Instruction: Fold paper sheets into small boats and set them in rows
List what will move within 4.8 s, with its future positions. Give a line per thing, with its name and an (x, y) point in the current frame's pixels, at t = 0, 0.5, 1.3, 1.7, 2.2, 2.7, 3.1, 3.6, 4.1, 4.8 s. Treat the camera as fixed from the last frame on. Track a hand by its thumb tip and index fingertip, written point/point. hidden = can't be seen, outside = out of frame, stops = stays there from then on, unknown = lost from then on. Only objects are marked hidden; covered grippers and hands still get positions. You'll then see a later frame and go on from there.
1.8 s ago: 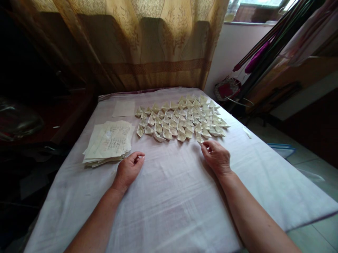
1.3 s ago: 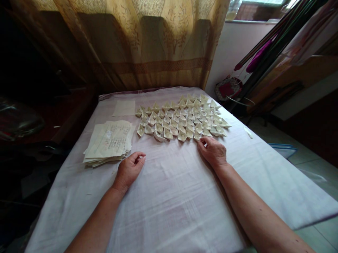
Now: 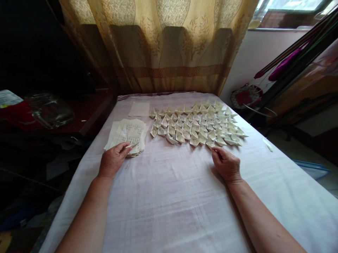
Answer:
cream paper sheet with handwriting: (128, 135) (144, 131) (167, 166) (169, 164) (165, 167) (167, 162) (171, 158) (168, 171) (166, 167) (166, 170)
cream paper sheet with handwriting and red stamp: hidden hidden hidden hidden hidden (165, 172) (132, 137) (128, 138) stops
left hand: (130, 147)/(130, 145) (133, 147)/(136, 144) (145, 171)/(152, 170) (146, 176)/(154, 165) (155, 182)/(160, 181) (149, 169)/(150, 169) (114, 142)/(119, 137) (107, 139)/(115, 139) (155, 181)/(164, 178) (157, 176)/(163, 164)
right hand: (213, 150)/(211, 149) (204, 156)/(200, 151) (181, 193)/(177, 169) (188, 176)/(183, 175) (178, 183)/(173, 181) (180, 176)/(184, 182) (195, 171)/(187, 167) (181, 185)/(173, 181) (177, 185)/(169, 182) (180, 170)/(177, 159)

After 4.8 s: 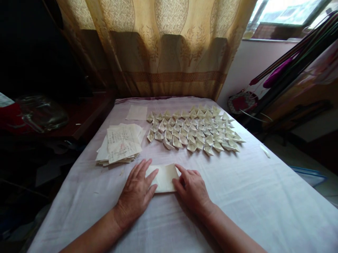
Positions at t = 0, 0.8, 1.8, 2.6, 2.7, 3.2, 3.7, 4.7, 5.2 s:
left hand: (153, 183)/(159, 170) (167, 202)/(171, 181) (166, 200)/(170, 181) (165, 202)/(170, 181) (165, 205)/(173, 184) (154, 216)/(164, 191) (147, 203)/(148, 194) (155, 190)/(160, 189) (152, 183)/(155, 176)
right hand: (177, 177)/(174, 166) (175, 176)/(176, 182) (176, 175)/(175, 179) (179, 188)/(180, 182) (179, 188)/(180, 182) (178, 188)/(179, 181) (178, 186)/(179, 181) (181, 190)/(172, 187) (174, 173)/(176, 178)

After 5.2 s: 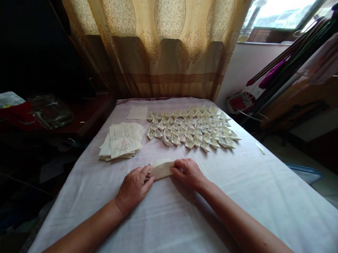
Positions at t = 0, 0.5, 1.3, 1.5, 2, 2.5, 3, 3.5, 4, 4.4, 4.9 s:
cream paper sheet with handwriting: (162, 170) (161, 168) (161, 167) (161, 168) (161, 169) (161, 169) (161, 168) (161, 169) (161, 168) (161, 168) (163, 163)
left hand: (151, 176)/(154, 171) (155, 179)/(160, 171) (157, 179)/(160, 170) (156, 183)/(160, 170) (152, 193)/(159, 174) (149, 193)/(156, 175) (148, 195)/(157, 178) (144, 191)/(149, 176) (151, 191)/(155, 170) (153, 178)/(154, 167) (160, 172)/(152, 171)
right hand: (173, 168)/(174, 173) (171, 166)/(169, 158) (166, 173)/(162, 172) (165, 179)/(160, 174) (164, 185)/(158, 176) (164, 190)/(158, 178) (171, 185)/(165, 175) (173, 184)/(167, 176) (173, 183)/(167, 175) (174, 182)/(167, 175) (162, 175)/(160, 174)

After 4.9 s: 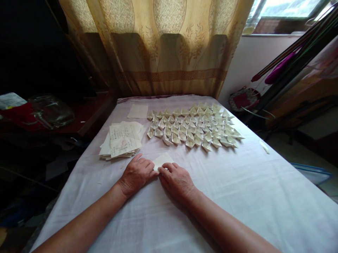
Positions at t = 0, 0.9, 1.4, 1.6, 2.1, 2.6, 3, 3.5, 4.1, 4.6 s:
cream paper sheet with handwriting: (162, 162) (162, 170) (164, 170) (163, 170) (163, 169) (163, 170) (164, 170) (163, 170) (162, 171) (163, 168)
left hand: (159, 171)/(152, 170) (154, 172)/(158, 164) (157, 174)/(164, 168) (161, 179)/(167, 172) (160, 178)/(166, 171) (160, 179)/(167, 172) (160, 182)/(167, 172) (152, 190)/(159, 178) (156, 177)/(157, 178) (154, 173)/(158, 173)
right hand: (162, 174)/(160, 173) (170, 172)/(172, 178) (169, 169)/(172, 174) (170, 169)/(171, 172) (169, 169)/(169, 171) (168, 169)/(169, 170) (169, 171)/(168, 171) (169, 172)/(168, 171) (168, 174)/(169, 166) (173, 176)/(170, 173)

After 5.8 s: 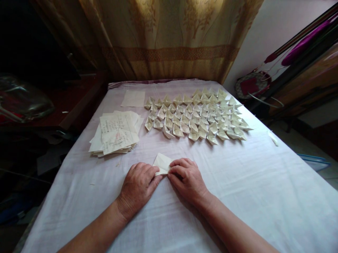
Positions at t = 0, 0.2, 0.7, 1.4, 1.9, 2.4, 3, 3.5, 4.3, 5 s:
left hand: (160, 175)/(159, 174) (158, 171)/(158, 169) (158, 176)/(162, 173) (159, 177)/(162, 175) (159, 176)/(161, 176) (158, 177)/(162, 174) (157, 177)/(161, 172) (157, 178)/(160, 173) (157, 181)/(162, 175) (151, 172)/(156, 171)
right hand: (170, 172)/(168, 176) (172, 172)/(169, 173) (175, 173)/(167, 174) (174, 176)/(166, 174) (172, 179)/(164, 174) (170, 179)/(162, 171) (169, 182)/(161, 173) (168, 181)/(161, 173) (169, 181)/(161, 174) (168, 178)/(162, 174)

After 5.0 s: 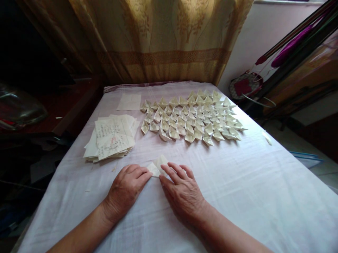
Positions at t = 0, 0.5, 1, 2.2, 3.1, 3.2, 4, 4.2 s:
left hand: (148, 176)/(152, 174) (148, 171)/(152, 166) (148, 170)/(152, 166) (146, 171)/(154, 168) (147, 189)/(153, 175) (145, 189)/(151, 176) (153, 173)/(154, 176) (149, 179)/(153, 178)
right hand: (164, 181)/(159, 178) (163, 183)/(157, 177) (164, 183)/(157, 177) (164, 185)/(155, 179) (164, 185)/(156, 178) (164, 186)/(156, 179) (171, 176)/(162, 168) (168, 177)/(162, 174)

